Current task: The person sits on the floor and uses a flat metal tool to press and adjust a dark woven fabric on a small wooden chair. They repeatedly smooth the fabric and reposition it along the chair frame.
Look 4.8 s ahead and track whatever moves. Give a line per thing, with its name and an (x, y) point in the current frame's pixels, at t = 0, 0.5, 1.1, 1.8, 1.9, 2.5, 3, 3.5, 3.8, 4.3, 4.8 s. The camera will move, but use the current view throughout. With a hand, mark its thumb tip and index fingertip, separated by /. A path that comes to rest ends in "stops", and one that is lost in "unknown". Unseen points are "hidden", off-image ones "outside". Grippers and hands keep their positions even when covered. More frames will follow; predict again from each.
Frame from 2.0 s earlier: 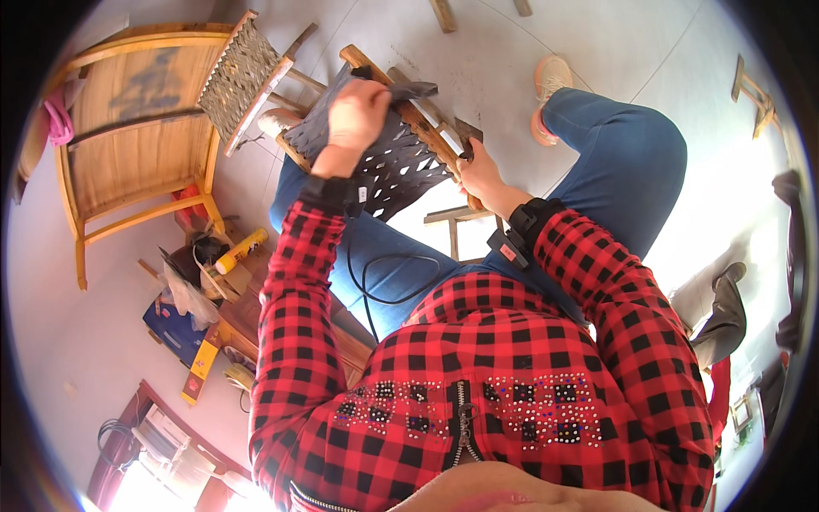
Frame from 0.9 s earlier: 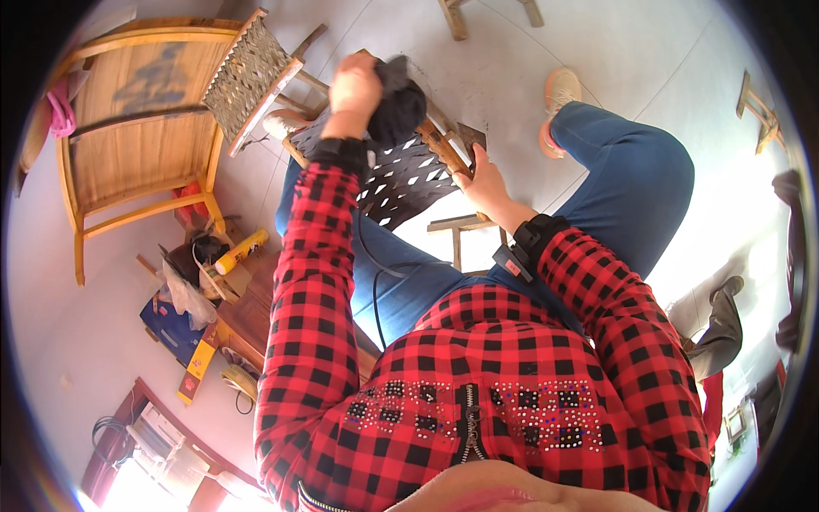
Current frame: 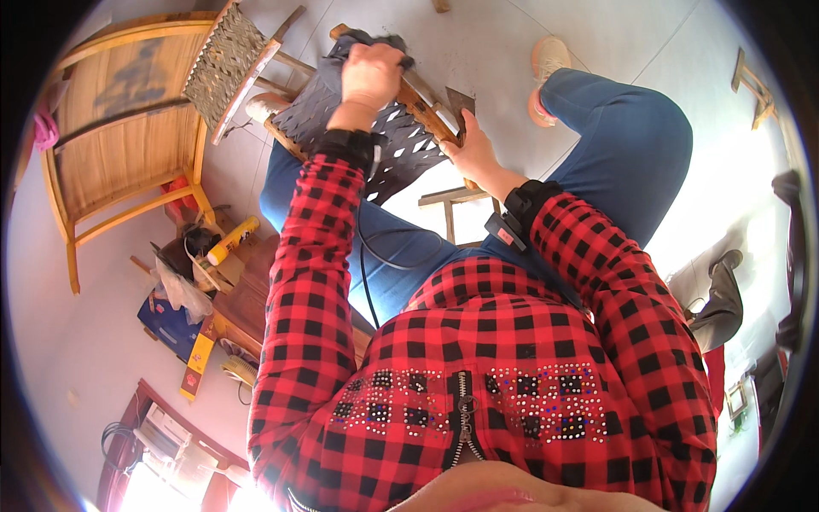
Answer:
dark gray cloth: (358, 58) (397, 87) (415, 117) (323, 119) (335, 119) (343, 116) (360, 140) (373, 142) (372, 128) (366, 128) (364, 139)
wooden folding stool with dark woven seat: (375, 133) (361, 119) (352, 116) (358, 122) (359, 120) (359, 129) (351, 117) (349, 118) (342, 121) (341, 121) (346, 114)
metal scraper with wooden handle: (463, 119) (461, 123) (467, 135) (453, 123) (456, 116) (443, 101) (456, 86) (436, 86) (427, 103) (424, 117) (430, 116)
left hand: (394, 68)/(398, 58) (397, 80)/(402, 75) (450, 147)/(457, 134) (316, 112)/(300, 99) (338, 111)/(319, 87) (358, 78)/(332, 72) (297, 123)/(294, 142) (377, 144)/(363, 140) (373, 131)/(365, 132) (378, 136)/(366, 138) (328, 123)/(332, 128)
right hand: (441, 146)/(465, 115) (441, 139)/(463, 109) (468, 105)/(454, 126) (436, 121)/(452, 113) (436, 119)/(456, 108) (425, 109)/(442, 88) (441, 88)/(453, 72) (421, 95)/(434, 73) (419, 122)/(428, 110) (412, 139)/(429, 112) (421, 123)/(437, 107)

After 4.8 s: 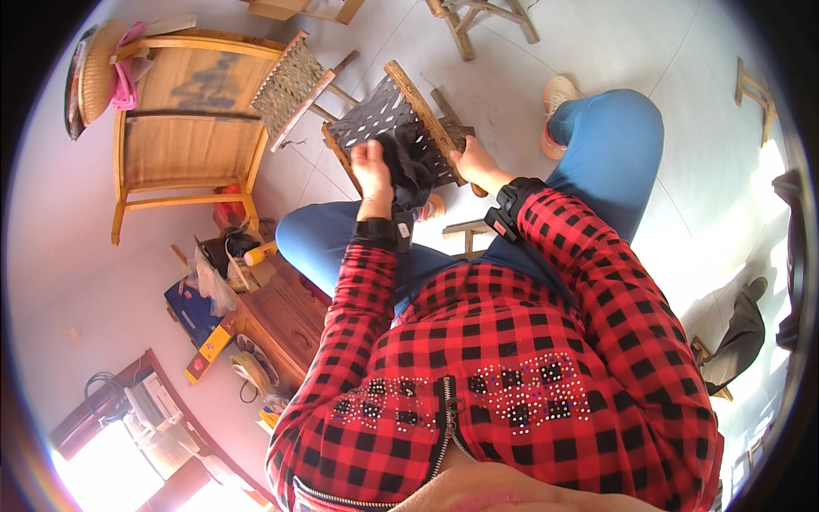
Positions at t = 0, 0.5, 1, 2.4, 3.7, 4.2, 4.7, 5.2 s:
dark gray cloth: (404, 164) (404, 103) (410, 96) (418, 141) (419, 142) (421, 139) (402, 99) (398, 123)
wooden folding stool with dark woven seat: (389, 134) (395, 138) (408, 152) (395, 146) (390, 143) stops
metal scraper with wooden handle: (463, 146) (470, 151) (476, 157) (476, 177) (477, 167) (479, 166) (477, 161) (475, 156)
left hand: (372, 140)/(375, 145) (423, 111)/(416, 92) (410, 82)/(410, 69) (451, 184)/(460, 168) (458, 186)/(461, 158) (451, 140)/(447, 114) (417, 75)/(380, 53) (418, 123)/(403, 98)
right hand: (454, 151)/(470, 140) (463, 170)/(480, 150) (467, 174)/(487, 153) (475, 147)/(465, 173) (474, 144)/(471, 156) (467, 155)/(477, 157) (463, 153)/(480, 147) (459, 153)/(475, 150)

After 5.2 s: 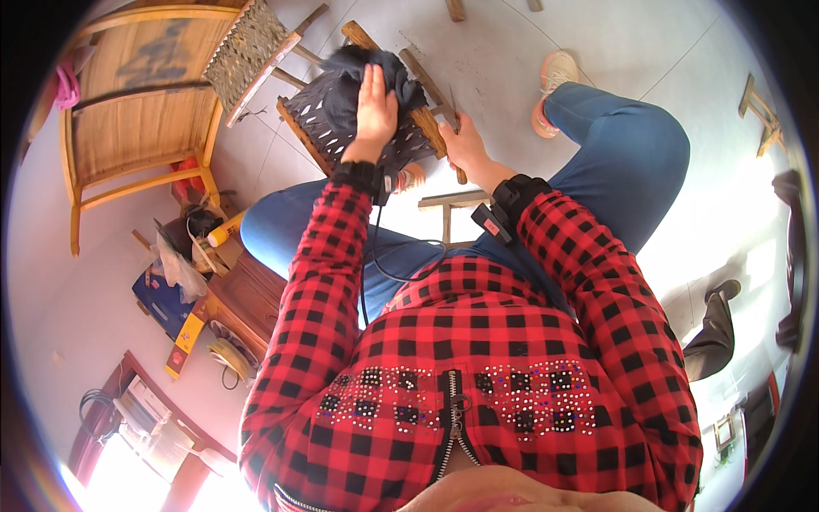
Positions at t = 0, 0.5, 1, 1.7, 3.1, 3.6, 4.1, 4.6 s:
dark gray cloth: (369, 90) (394, 120) (395, 122) (343, 126) (348, 119) (367, 119) (363, 112) (361, 94)
metal scraper with wooden handle: (456, 128) (455, 133) (457, 131) (453, 103) (443, 100) (449, 114) stops
left hand: (394, 92)/(377, 65) (432, 158)/(437, 128) (436, 164)/(443, 150) (284, 121)/(307, 105) (380, 130)/(364, 112) (433, 135)/(438, 106) (423, 103)/(415, 75) (390, 52)/(385, 43)
right hand: (439, 125)/(455, 120) (450, 104)/(444, 120) (445, 97)/(441, 119) (437, 102)/(453, 102) (427, 112)/(445, 103) (443, 95)/(444, 110) (449, 103)/(444, 123) (431, 123)/(449, 111)

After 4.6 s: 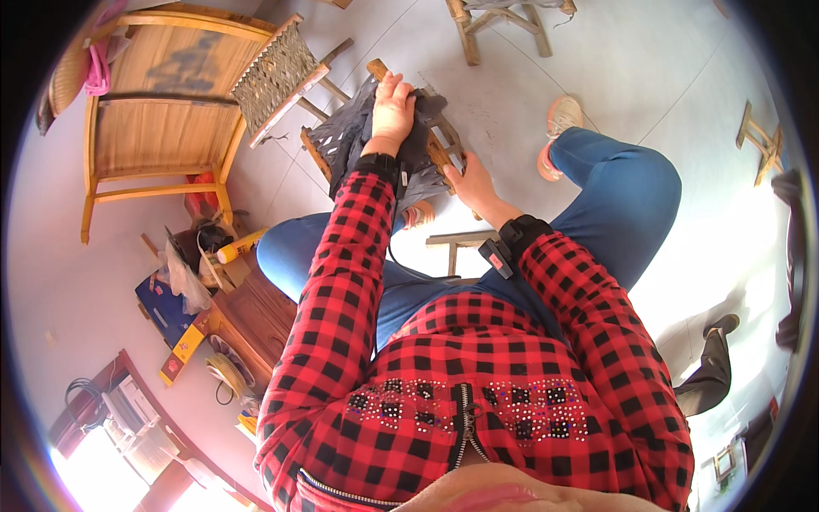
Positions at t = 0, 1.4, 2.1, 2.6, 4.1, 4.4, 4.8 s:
dark gray cloth: (384, 134) (367, 169) (365, 175) (374, 180) stops
wooden folding stool with dark woven seat: (377, 141) (382, 145) (378, 144) (380, 156) stops
metal scraper with wooden handle: (463, 164) (460, 147) (481, 181) (475, 187) (475, 181) stops
left hand: (414, 97)/(410, 88) (417, 190)/(411, 195) (416, 149)/(413, 140) (428, 154)/(425, 145) stops
right hand: (447, 168)/(463, 157) (454, 151)/(462, 140) (487, 198)/(478, 181) (484, 209)/(475, 190) (483, 197)/(477, 181) stops

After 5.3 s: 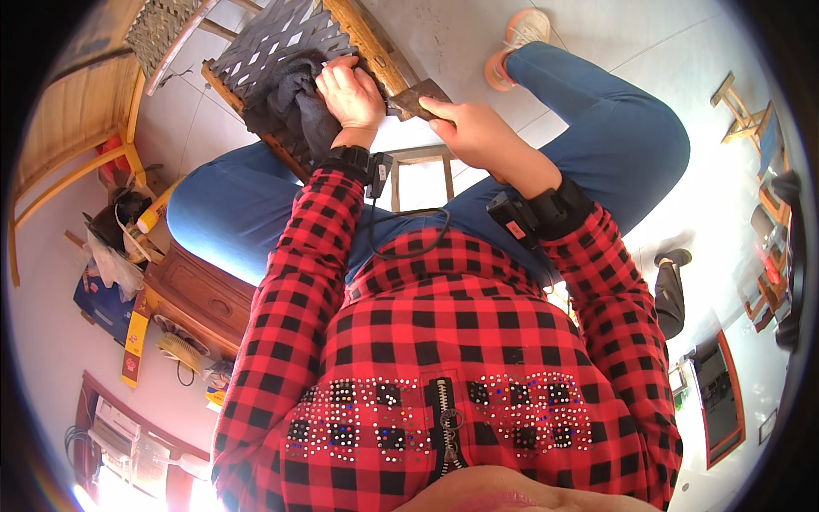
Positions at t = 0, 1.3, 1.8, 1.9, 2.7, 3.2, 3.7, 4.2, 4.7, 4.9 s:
metal scraper with wooden handle: (427, 104) (432, 124) (431, 119) (431, 121) (449, 114) (445, 125) (437, 121) (423, 102) (430, 116) (420, 104)
right hand: (434, 118)/(423, 102) (441, 146)/(430, 124) (440, 141)/(428, 121) (438, 143)/(427, 124) (458, 137)/(447, 113) (455, 148)/(445, 126) (450, 147)/(439, 123) (437, 129)/(427, 103) (441, 144)/(434, 120) (434, 133)/(425, 106)

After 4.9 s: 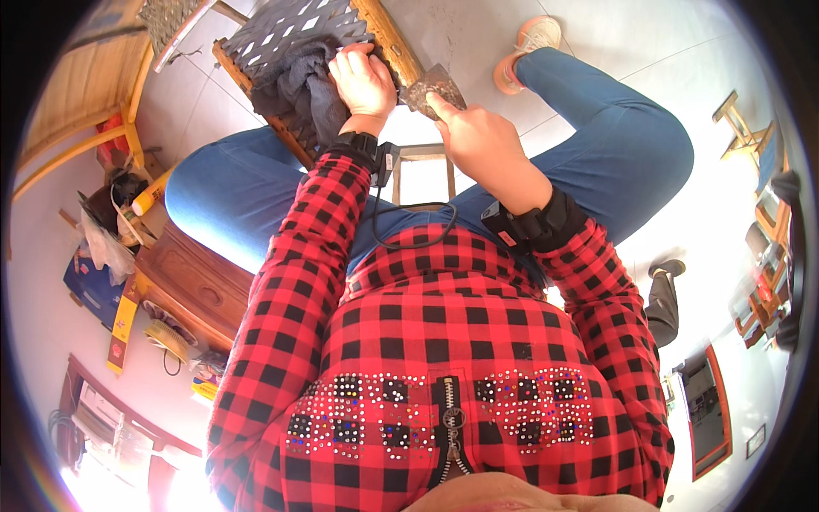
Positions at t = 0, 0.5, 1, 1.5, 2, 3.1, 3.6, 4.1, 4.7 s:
metal scraper with wooden handle: (435, 97) (435, 93) (441, 67) (432, 77) (431, 74) (428, 71) (431, 80) (432, 88) (414, 56)
right hand: (447, 127)/(439, 100) (446, 113)/(432, 95) (446, 84)/(442, 65) (440, 96)/(429, 78) (437, 95)/(429, 73) (437, 94)/(428, 72) (440, 98)/(429, 77) (448, 116)/(436, 87) (430, 84)/(421, 58)

